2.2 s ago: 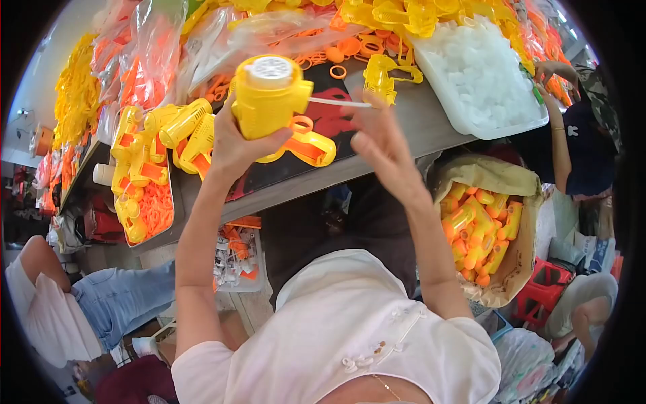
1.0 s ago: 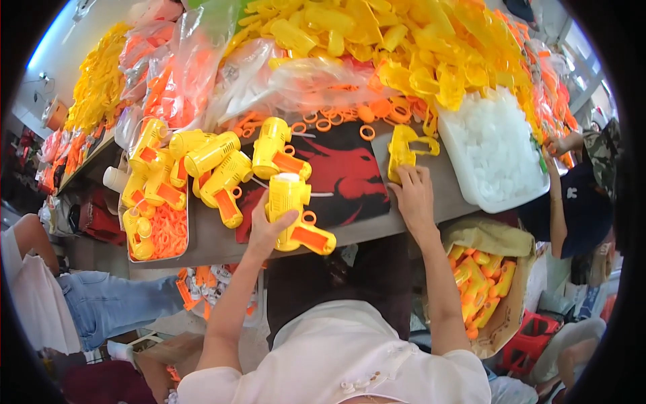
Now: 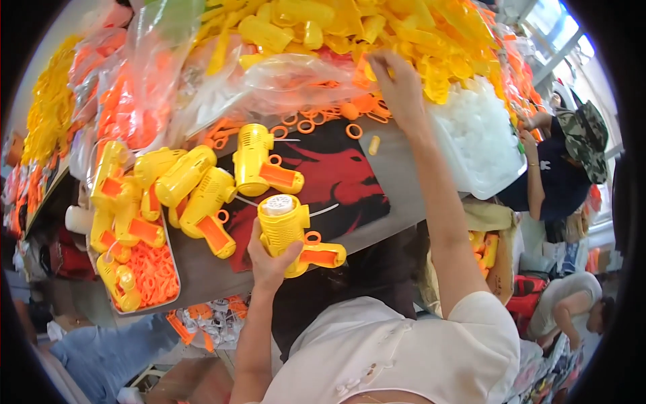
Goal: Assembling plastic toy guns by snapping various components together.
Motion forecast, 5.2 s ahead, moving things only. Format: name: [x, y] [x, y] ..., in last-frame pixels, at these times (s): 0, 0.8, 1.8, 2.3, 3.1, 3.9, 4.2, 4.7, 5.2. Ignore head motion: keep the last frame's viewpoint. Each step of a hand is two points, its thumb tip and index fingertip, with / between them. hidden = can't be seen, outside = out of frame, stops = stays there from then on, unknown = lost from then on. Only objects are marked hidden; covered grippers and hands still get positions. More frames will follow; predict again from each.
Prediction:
yellow toy gun: [289, 233] [277, 218] [348, 199] [344, 195] [346, 193] [357, 234] [339, 220] [319, 215] [289, 242]
orange muzzle ring: hidden [362, 174] [375, 185] [370, 179] [370, 178] [382, 234] [355, 211] [319, 177] [275, 202]
left hand: [301, 242]/[279, 214] [290, 237]/[252, 198] [363, 223]/[347, 181] [359, 216]/[338, 177] [360, 216]/[341, 174] [358, 245]/[372, 205] [346, 235]/[347, 187] [329, 203]/[300, 179] [279, 224]/[286, 213]
right hand: [373, 67]/[371, 58] [368, 189]/[374, 174] [383, 192]/[365, 165] [370, 174]/[358, 163] [364, 172]/[362, 163] [357, 197]/[346, 202] [346, 168]/[327, 174] [345, 172]/[339, 165] [236, 130]/[228, 126]

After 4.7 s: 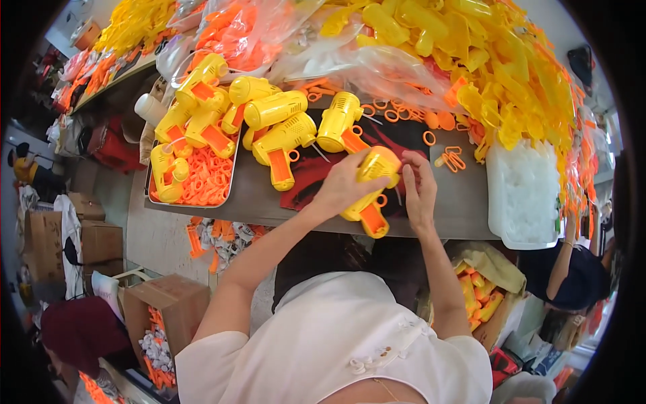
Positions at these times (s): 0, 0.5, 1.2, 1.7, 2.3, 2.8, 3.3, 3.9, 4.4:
yellow toy gun: [371, 189] [337, 199] [364, 166] [348, 200] [334, 193] [337, 205] [368, 183] [393, 162] [374, 163]
orange muzzle ring: [385, 158] [340, 162] [372, 131] [361, 170] [338, 157] [333, 163] [359, 138] [389, 137] [360, 133]
orange sight piece: hidden hidden hidden hidden hidden hidden [436, 179] [410, 191] [386, 202]
left hand: [385, 181]/[368, 153] [337, 180]/[344, 175] [368, 152]/[369, 132] [355, 195]/[353, 169] [339, 183]/[339, 162] [313, 176]/[349, 174] [349, 150]/[374, 151] [400, 173]/[372, 124] [384, 178]/[359, 134]
right hand: [407, 164]/[404, 156] [329, 91]/[322, 85] [321, 84]/[319, 75] [328, 99]/[310, 91] [429, 140]/[420, 126] [407, 131]/[406, 124] [448, 175]/[436, 157] [402, 196]/[402, 191] [381, 207]/[402, 164]

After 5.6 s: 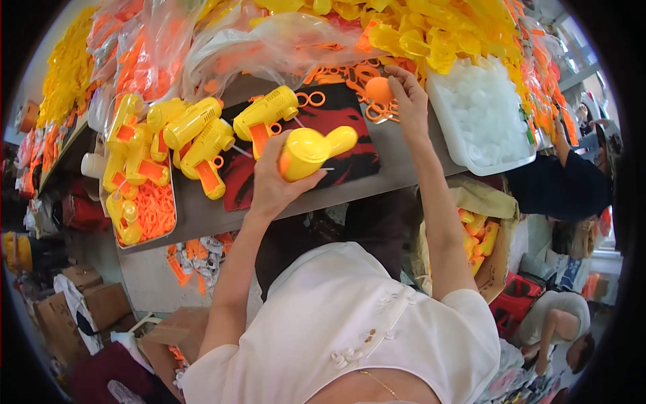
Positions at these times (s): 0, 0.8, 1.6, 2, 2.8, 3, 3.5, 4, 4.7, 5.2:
yellow toy gun: [311, 151] [334, 183] [282, 175] [298, 162] [317, 177] [334, 205] [265, 207] [272, 182] [307, 152] [315, 146]
orange muzzle ring: hidden hidden hidden hidden hidden hidden [225, 182] [242, 151] [294, 122] [302, 121]
orange sight piece: hidden hidden hidden hidden hidden hidden [285, 236] [294, 216] hidden hidden
large orange dome cap: [378, 91] hidden [271, 165] [287, 147] [313, 156] [349, 207] hidden hidden hidden hidden
small orange end cap: [398, 87] [398, 87] [372, 114] [353, 134] [378, 166] [358, 175] [319, 191] [334, 182] [366, 183] [353, 198]
small orange ring: [316, 99] [316, 99] [316, 99] [316, 99] [316, 99] [316, 99] [316, 99] [321, 100] [331, 131] [332, 143]
left hand: [319, 175]/[294, 136] [338, 197]/[339, 159] [295, 187]/[257, 149] [305, 174]/[269, 133] [327, 193]/[304, 144] [330, 223]/[338, 177] [245, 187]/[238, 174] [258, 160]/[255, 143] [311, 143]/[293, 118] [329, 141]/[299, 109]
right hand: [382, 80]/[380, 68] [322, 138]/[315, 139] [396, 91]/[399, 90] [355, 140]/[342, 123] [345, 118]/[314, 145] [344, 161]/[346, 190] [318, 116]/[319, 108] [326, 103]/[326, 101] [330, 144]/[326, 121] [325, 157]/[326, 130]

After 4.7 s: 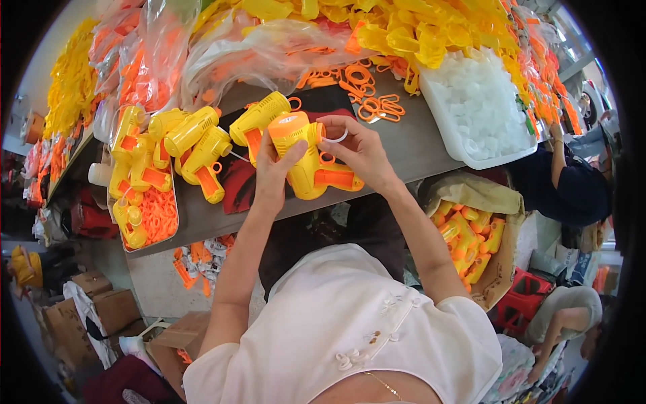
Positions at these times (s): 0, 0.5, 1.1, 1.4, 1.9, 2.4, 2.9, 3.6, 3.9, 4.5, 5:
yellow toy gun: [302, 155] [309, 148] [313, 161] [304, 163] [300, 152] [298, 163] [305, 154] stops
orange muzzle ring: [288, 125] [296, 125] [319, 137] [329, 143] [330, 136] [331, 138] [333, 139] [330, 139] [333, 138] [333, 138] hidden
small orange end cap: [358, 182] [346, 197] [302, 213] [302, 213] [291, 202] [300, 203] stops
small orange ring: [322, 132] [325, 145] [328, 159] [329, 165] [324, 159] [326, 160] [328, 162] [327, 161] [329, 161] hidden hidden
orange oval trim loop: hidden [392, 107] [392, 107] [392, 107] [385, 101] [299, 142] [291, 151] stops
yellow oval label insert: [364, 114] [364, 114] [364, 114] [364, 114] [364, 114] [364, 114] [376, 121] [411, 176] [413, 173] [312, 169] [287, 152]
left hand: [304, 145]/[287, 122] [322, 143]/[293, 113] [339, 165]/[328, 114] [308, 177]/[292, 134] [288, 166]/[280, 137] [289, 158]/[283, 141] [281, 154]/[281, 143] [278, 152]/[277, 140] [295, 159]/[281, 135] [299, 173]/[294, 163] [291, 162]/[284, 151]
right hand: [323, 145]/[318, 123] [320, 158]/[319, 132] [383, 127]/[385, 120] [388, 121]/[394, 115] [376, 116]/[378, 113] [293, 147]/[294, 143] [386, 126]/[383, 118] [407, 179]/[422, 171] [411, 175]/[419, 164] [334, 167]/[338, 165] [319, 147]/[328, 143]

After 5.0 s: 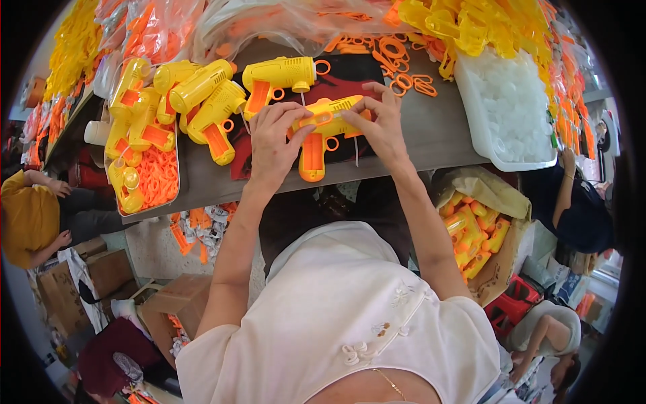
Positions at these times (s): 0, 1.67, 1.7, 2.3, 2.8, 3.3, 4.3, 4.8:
large orange dome cap: hidden [291, 122] [295, 117] [336, 118] [349, 112] stops
small orange end cap: [312, 177] [304, 173] [305, 173] [346, 165] [357, 158] stops
yellow oval label insert: [316, 119] [322, 116] [330, 113] hidden hidden hidden hidden hidden
orange oval trim loop: hidden [422, 79] [422, 79] [421, 80] [348, 94] [321, 104] [326, 114] [326, 114]
clear bag of orange caps: [159, 30] [159, 30] [159, 30] [159, 30] [159, 30] [159, 30] [159, 30] [170, 10]
left hand: [312, 130]/[306, 117] [290, 131]/[294, 113] [290, 133]/[287, 109] [307, 143]/[305, 104] [311, 117]/[310, 95] [310, 106]/[307, 97] [259, 60]/[252, 48] [224, 2]/outside
right hand: [344, 117]/[353, 114] [329, 139]/[323, 99] [329, 140]/[325, 99] [424, 89]/[428, 86] [355, 95]/[354, 89] [324, 109]/[325, 106] [377, 125]/[375, 108] [379, 126]/[378, 108]

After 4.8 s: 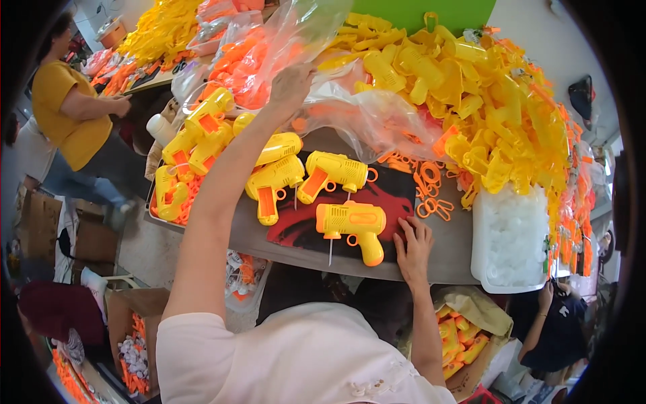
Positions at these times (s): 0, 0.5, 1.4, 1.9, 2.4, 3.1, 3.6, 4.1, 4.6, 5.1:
clear bag of orange caps: [268, 61] [268, 60] [263, 56] [256, 54] [255, 50] [255, 50] [260, 57] [281, 62] stops
left hand: [314, 81]/[311, 72] [306, 68]/[303, 71] [301, 81]/[299, 78] [291, 65]/[288, 63] [293, 66]/[289, 64] [289, 63]/[287, 60] [306, 72]/[299, 71] [337, 112]/[349, 98] [414, 201]/[424, 200] [427, 225]/[425, 216]
right hand: [398, 236]/[402, 221] [397, 239]/[401, 224] [319, 95]/[314, 76] [306, 92]/[314, 90] [295, 93]/[298, 85] [305, 78]/[307, 75] [331, 89]/[311, 74] [449, 247]/[447, 227] [444, 250]/[440, 221] [442, 249]/[446, 231]

